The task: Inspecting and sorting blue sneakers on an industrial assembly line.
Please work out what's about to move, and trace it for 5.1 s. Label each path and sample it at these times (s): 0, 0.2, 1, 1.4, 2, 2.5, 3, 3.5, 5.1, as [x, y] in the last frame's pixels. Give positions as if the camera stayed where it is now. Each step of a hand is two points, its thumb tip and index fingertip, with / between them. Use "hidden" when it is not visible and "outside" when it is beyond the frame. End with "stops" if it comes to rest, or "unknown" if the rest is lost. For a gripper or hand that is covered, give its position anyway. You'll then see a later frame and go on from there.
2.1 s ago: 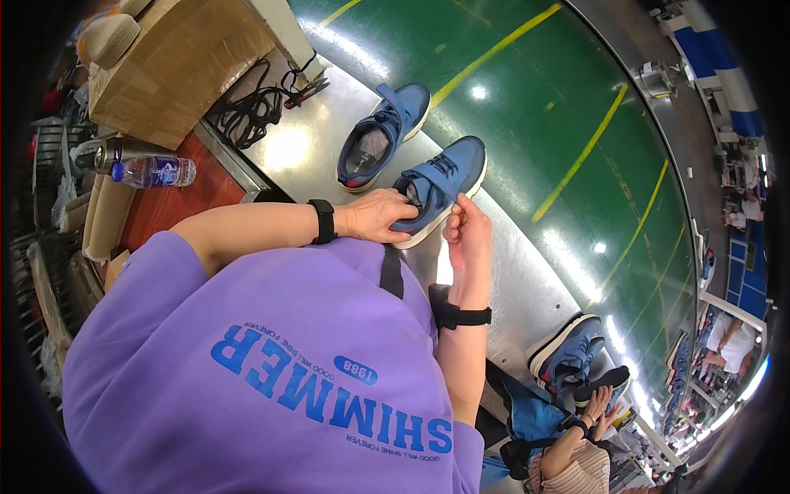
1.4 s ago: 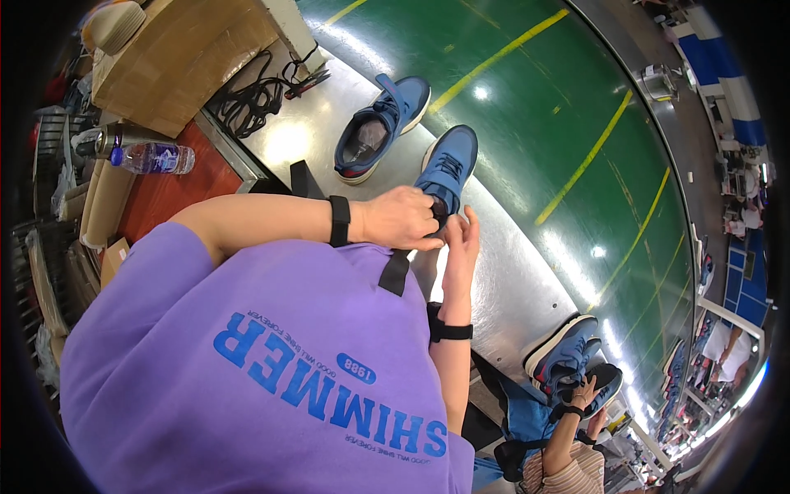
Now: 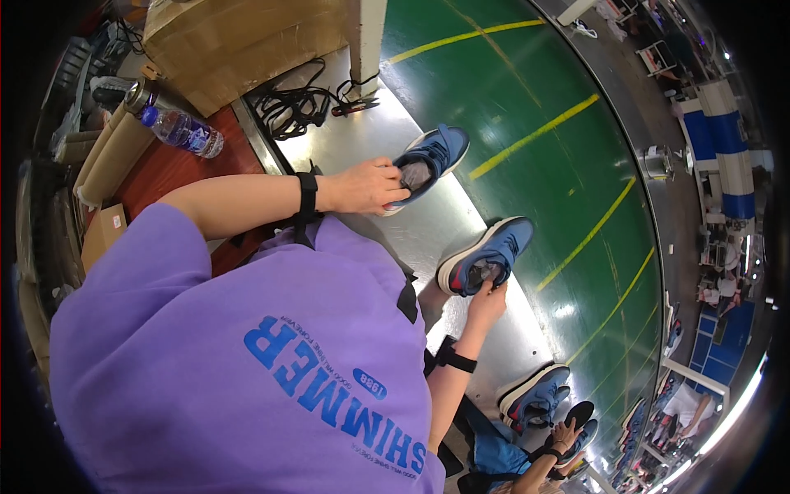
blue sneaker: [486, 256] [491, 246] [491, 246] [491, 246] [491, 246] [491, 246] [491, 246] [509, 267] [543, 371]
blue sneaker: [426, 164] [431, 181] [432, 186] [431, 188] [438, 200] [437, 201] [435, 196] [470, 234] [523, 355]
left hand: [387, 216]/[406, 199] [403, 236]/[416, 219] [427, 215]/[433, 209] [420, 205]/[431, 196] [453, 182]/[439, 192] [434, 201]/[423, 209] [401, 207]/[422, 201] [397, 208]/[415, 199] [453, 81]/[458, 69]
right hand: [490, 277]/[499, 277] [498, 250]/[522, 241] [440, 219]/[460, 205] [449, 220]/[468, 210] [404, 226]/[422, 239] [408, 229]/[422, 242] [402, 226]/[415, 230] [434, 248]/[444, 256] [486, 264]/[505, 266]

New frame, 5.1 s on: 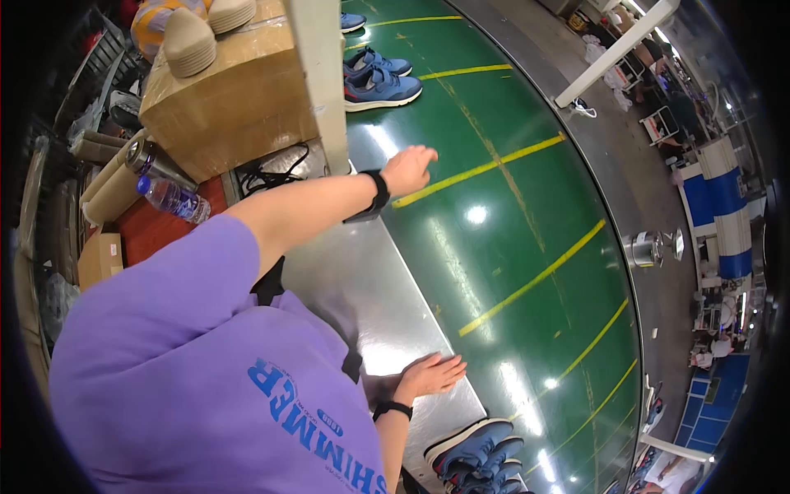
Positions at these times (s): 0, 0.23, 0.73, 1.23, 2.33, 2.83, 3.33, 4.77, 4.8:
blue sneaker: [380, 90] [380, 90] [383, 94] [415, 154] [393, 308] [389, 310] [387, 300] [377, 310] [376, 309]
blue sneaker: [377, 65] [377, 65] [382, 66] [385, 122] [369, 245] stops
left hand: [425, 172]/[432, 159] [404, 96]/[402, 84] [357, 78]/[355, 71] [396, 147]/[392, 141] [351, 334]/[359, 323] [350, 335]/[362, 324] [354, 326]/[362, 312] [364, 278]/[370, 273] [363, 258]/[369, 252]
right hand: [440, 352]/[460, 356] [440, 356]/[455, 360] [433, 358]/[451, 365] [436, 351]/[455, 354] [401, 320]/[377, 337] [425, 321]/[414, 333] [398, 315]/[389, 327] [378, 334]/[400, 321] [379, 335]/[401, 324]

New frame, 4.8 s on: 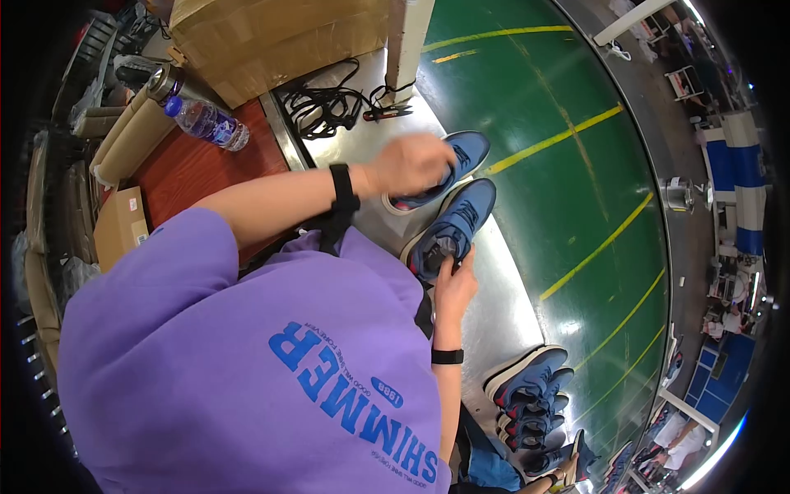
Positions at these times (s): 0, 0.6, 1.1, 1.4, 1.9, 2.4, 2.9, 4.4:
blue sneaker: [449, 230] [450, 226] [445, 216] [454, 226] [451, 225] [450, 223] [495, 237] [495, 237]
red-handled thread snips: [388, 112] [374, 134] [462, 253] [487, 260] [472, 229] [463, 214] [487, 223] [345, 96]
left hand: [441, 171]/[447, 165] [368, 144]/[374, 137] [445, 211]/[451, 202] [440, 210]/[447, 205] [440, 207]/[442, 204] [444, 206]/[446, 206] [423, 158]/[422, 157] [429, 224]/[433, 211]
right hand: [451, 259]/[471, 246] [455, 259]/[471, 245] [451, 243]/[443, 241] [484, 257]/[487, 243] [463, 221]/[475, 212] [455, 215]/[465, 215] [475, 200]/[483, 198] [440, 241]/[456, 224]

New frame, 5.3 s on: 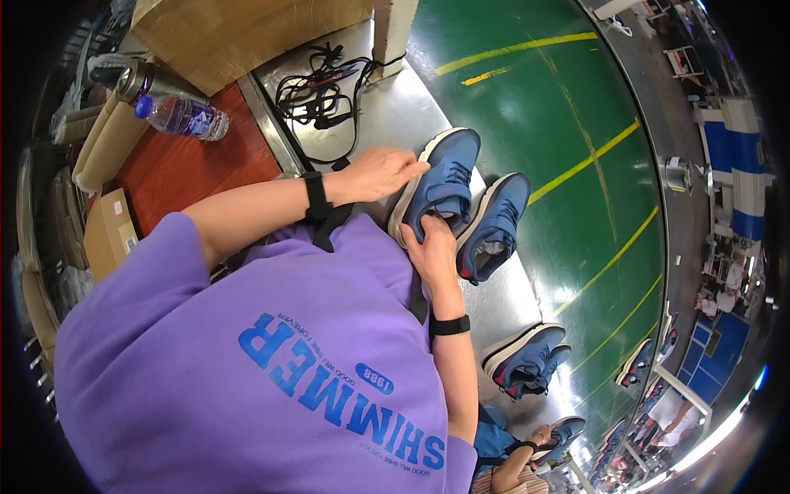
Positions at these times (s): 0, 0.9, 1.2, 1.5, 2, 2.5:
blue sneaker: [494, 227] [494, 227] [494, 227] [494, 227] [494, 227] [519, 277]
blue sneaker: [438, 183] [444, 189] [442, 187] [442, 182] [455, 182] [488, 228]
left hand: [422, 164]/[415, 158] [444, 182]/[429, 190] [438, 193]/[417, 202] [436, 185]/[427, 176] [444, 202]/[447, 197] [429, 205]/[437, 191]
right hand: [404, 228]/[420, 229] [410, 225]/[424, 235] [408, 224]/[422, 230] [399, 208]/[413, 217] [407, 208]/[414, 214] [448, 235]/[453, 245]

